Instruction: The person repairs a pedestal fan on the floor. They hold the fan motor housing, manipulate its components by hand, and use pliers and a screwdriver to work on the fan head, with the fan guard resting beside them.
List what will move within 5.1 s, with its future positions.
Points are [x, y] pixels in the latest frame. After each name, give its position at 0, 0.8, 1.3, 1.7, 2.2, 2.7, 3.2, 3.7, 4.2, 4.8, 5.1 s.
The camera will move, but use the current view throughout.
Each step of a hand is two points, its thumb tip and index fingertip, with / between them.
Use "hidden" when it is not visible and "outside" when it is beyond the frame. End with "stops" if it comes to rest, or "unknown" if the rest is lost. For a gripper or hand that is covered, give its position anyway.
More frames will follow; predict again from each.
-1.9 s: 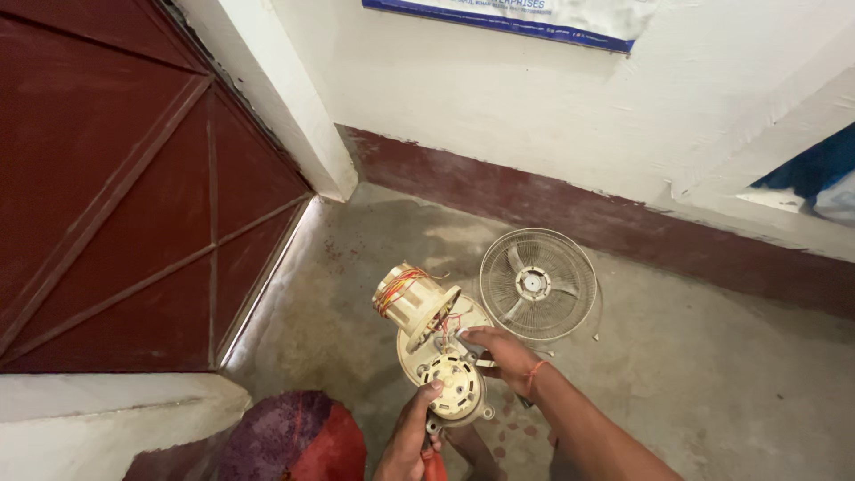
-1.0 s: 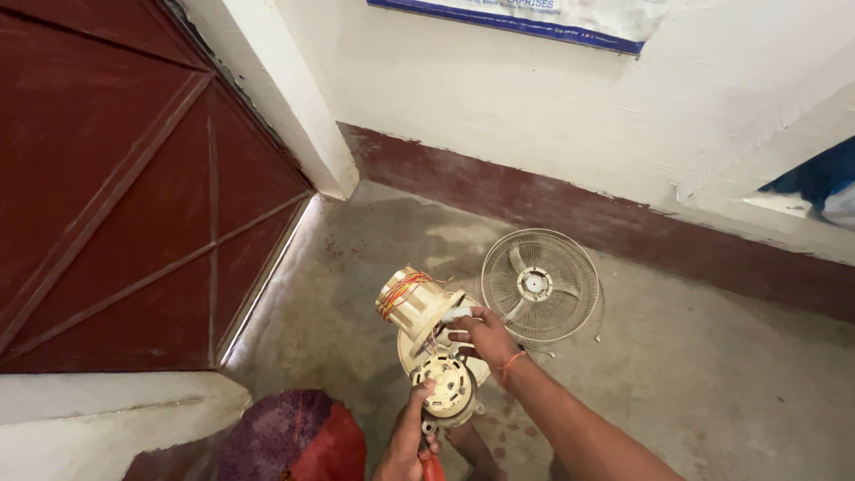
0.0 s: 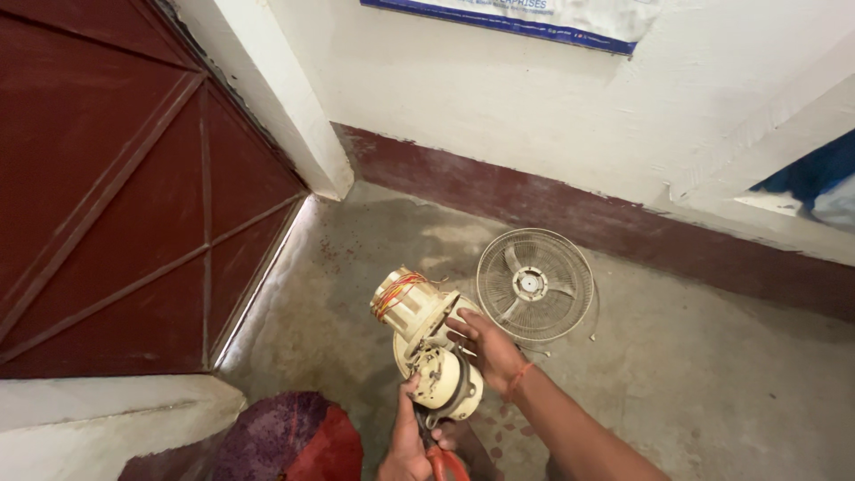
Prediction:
cream fan motor with metal shaft: [445, 382] [458, 364] [458, 342] [456, 339] [455, 336] [457, 336] [453, 336] [457, 332] [457, 328] [450, 328] [450, 326]
red-handled pliers: [440, 456] [448, 441] [454, 433] [456, 432] [460, 427] [469, 420] [415, 457] [335, 414] hidden hidden hidden
left hand: [413, 375]/[442, 389] [415, 356]/[454, 386] [437, 352]/[451, 362] [434, 347]/[449, 358] [429, 343]/[447, 354] [420, 344]/[445, 358] [425, 373]/[427, 386] [436, 350]/[421, 313] [445, 344]/[422, 318] [435, 350]/[420, 311] [437, 341]/[420, 311]
right hand: [466, 313]/[452, 311] [450, 387]/[470, 338] [451, 361]/[465, 320] [447, 355]/[464, 316] [436, 351]/[461, 308] [447, 362]/[472, 310] [445, 365]/[464, 316] [443, 356]/[467, 316] [447, 340]/[458, 315] [436, 341]/[453, 315] [437, 340]/[456, 311]

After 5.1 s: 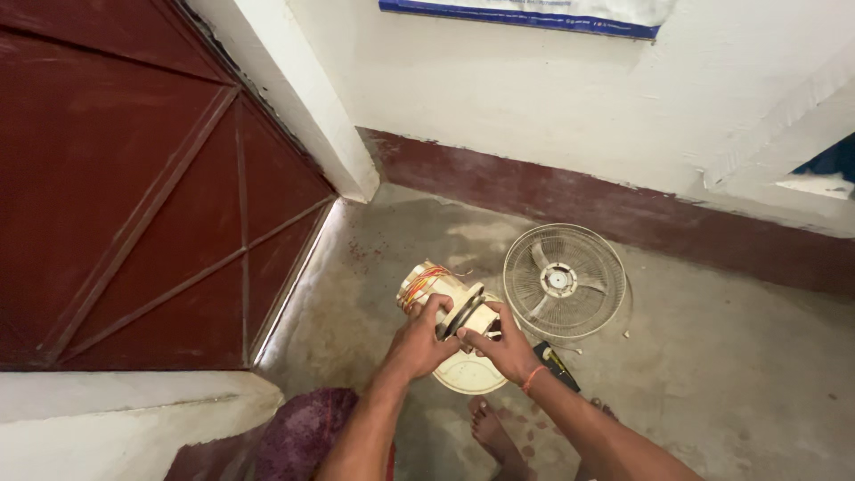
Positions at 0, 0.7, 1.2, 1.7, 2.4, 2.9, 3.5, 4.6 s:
red-handled pliers: hidden [376, 374] [384, 387] [378, 391] [365, 368] [370, 357] [375, 366] [395, 407]
left hand: [464, 336]/[446, 306] [453, 341]/[439, 312] [457, 341]/[438, 316] [454, 343]/[437, 320] [447, 300]/[432, 294] [446, 300]/[437, 291] [448, 301]/[438, 294] [451, 345]/[437, 322]
right hand: [463, 335]/[483, 306] [464, 327]/[477, 312] [473, 343]/[495, 313] [464, 363]/[489, 304] [459, 356]/[489, 308] [459, 352]/[488, 312] stops

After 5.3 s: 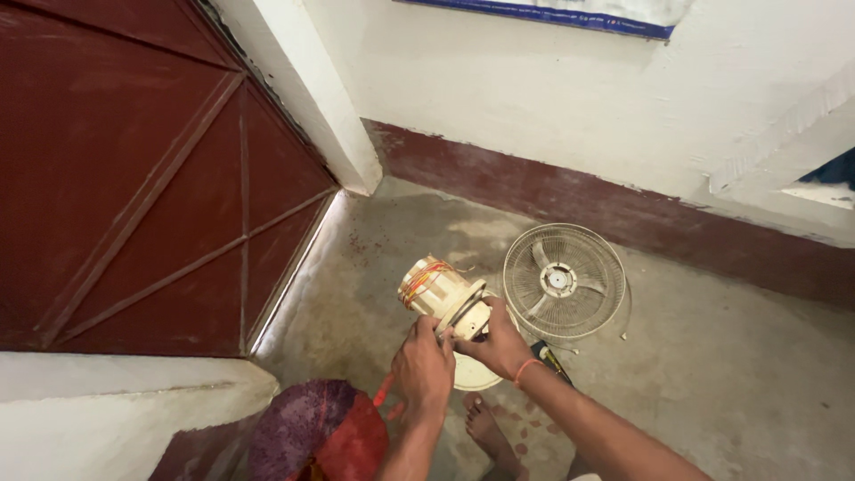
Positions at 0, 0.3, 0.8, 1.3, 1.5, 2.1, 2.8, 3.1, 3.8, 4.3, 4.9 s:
left hand: [449, 331]/[434, 326] [449, 332]/[436, 328] [448, 333]/[433, 327] [448, 333]/[431, 324] [446, 332]/[432, 324] [447, 333]/[432, 325] [446, 332]/[431, 326] [447, 331]/[434, 326] [447, 302]/[436, 307] [444, 304]/[435, 306] [450, 313]/[435, 310]
right hand: [453, 344]/[483, 301] [492, 303]/[493, 277] [483, 301]/[471, 284] [479, 294]/[472, 283] [480, 294]/[474, 285] [480, 296]/[474, 283] [484, 329]/[495, 290] [452, 356]/[485, 297] [457, 350]/[482, 301] [451, 347]/[478, 298] [452, 346]/[479, 297]

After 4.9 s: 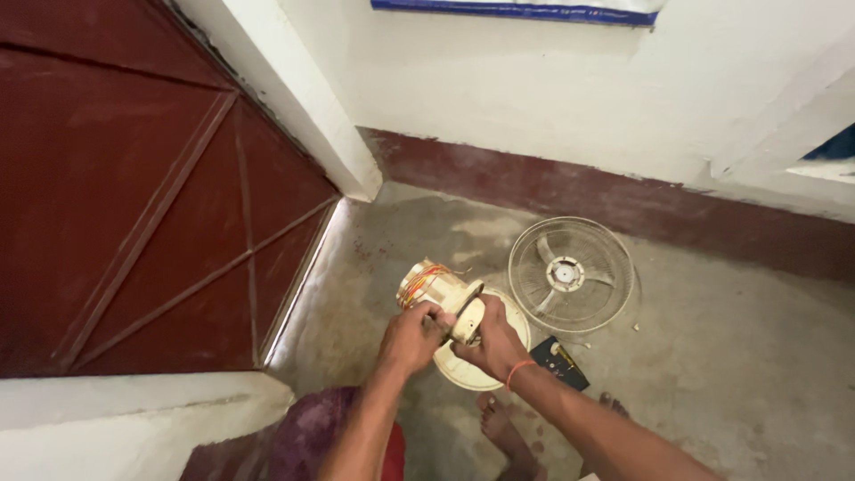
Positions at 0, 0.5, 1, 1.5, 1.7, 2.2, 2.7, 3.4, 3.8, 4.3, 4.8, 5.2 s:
red-handled pliers: hidden [377, 382] [397, 396] [411, 397] [420, 404] [437, 401] [445, 416] [453, 417] [458, 417] [458, 420] [456, 428] [435, 410]
left hand: [452, 316]/[437, 314] [444, 344]/[439, 314] [456, 341]/[444, 312] [447, 329]/[439, 302] [448, 332]/[433, 307] [446, 319]/[431, 319] [469, 329]/[424, 317] [473, 319]/[424, 313] [475, 319]/[425, 313] [470, 325]/[424, 318] [481, 323]/[421, 316] [471, 320]/[437, 297]
right hand: [456, 348]/[481, 297] [454, 348]/[476, 296] [492, 308]/[485, 286] [475, 287]/[467, 274] [470, 284]/[466, 272] [479, 299]/[468, 271] [479, 323]/[466, 270] [490, 308]/[464, 263] [490, 310]/[467, 262] [484, 308]/[468, 266] stops

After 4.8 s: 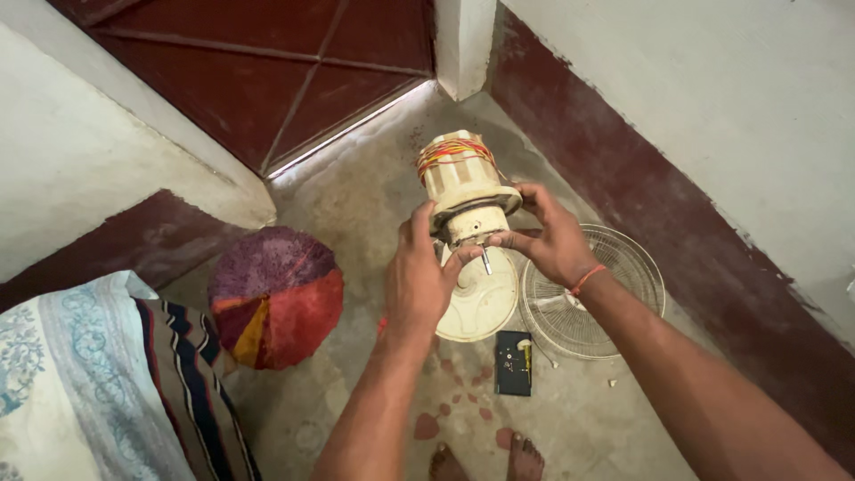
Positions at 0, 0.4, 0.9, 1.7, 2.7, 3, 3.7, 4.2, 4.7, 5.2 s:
cream fan motor with metal shaft: [477, 223] [479, 221] [482, 219] [480, 219] [477, 222] [474, 222] [478, 216] [478, 203] [475, 184] [469, 179]
red-handled pliers: [383, 323] [376, 292] [389, 295] [390, 287] [394, 296] [391, 296] [386, 289] [384, 280] [378, 259] [372, 238]
left hand: [482, 248]/[429, 199] [473, 239]/[458, 189] [474, 225]/[463, 187] [473, 224]/[459, 185] [458, 229]/[455, 190] [455, 230]/[453, 190] [480, 229]/[457, 187] [484, 215]/[438, 169] [478, 177]/[431, 133] [458, 176]/[442, 121]

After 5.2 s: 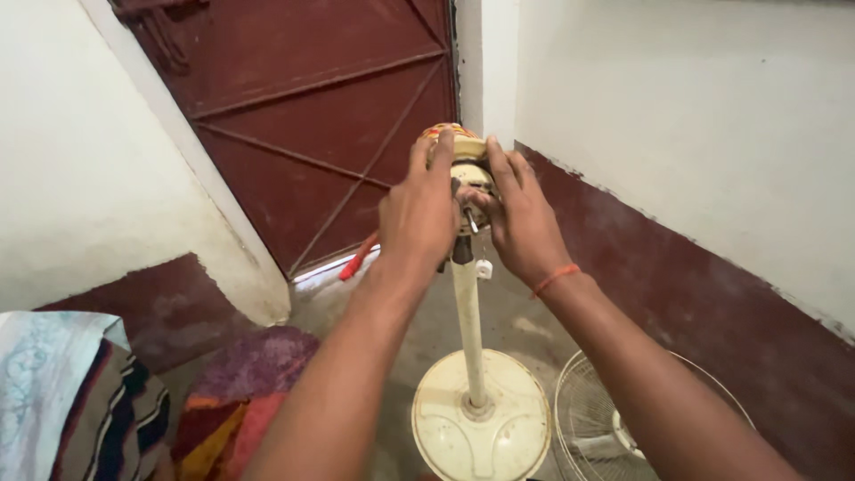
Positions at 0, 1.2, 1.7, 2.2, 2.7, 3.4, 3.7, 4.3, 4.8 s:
left hand: [459, 194]/[442, 132] [471, 175]/[456, 110] [471, 175]/[456, 117] [473, 175]/[458, 118] [472, 173]/[456, 113] [464, 172]/[450, 113] [469, 167]/[453, 107] stops
right hand: [481, 193]/[493, 136] [469, 178]/[492, 121] [474, 183]/[495, 128] [474, 183]/[498, 128] [475, 179]/[498, 125] [466, 180]/[490, 122] [482, 181]/[503, 125] stops

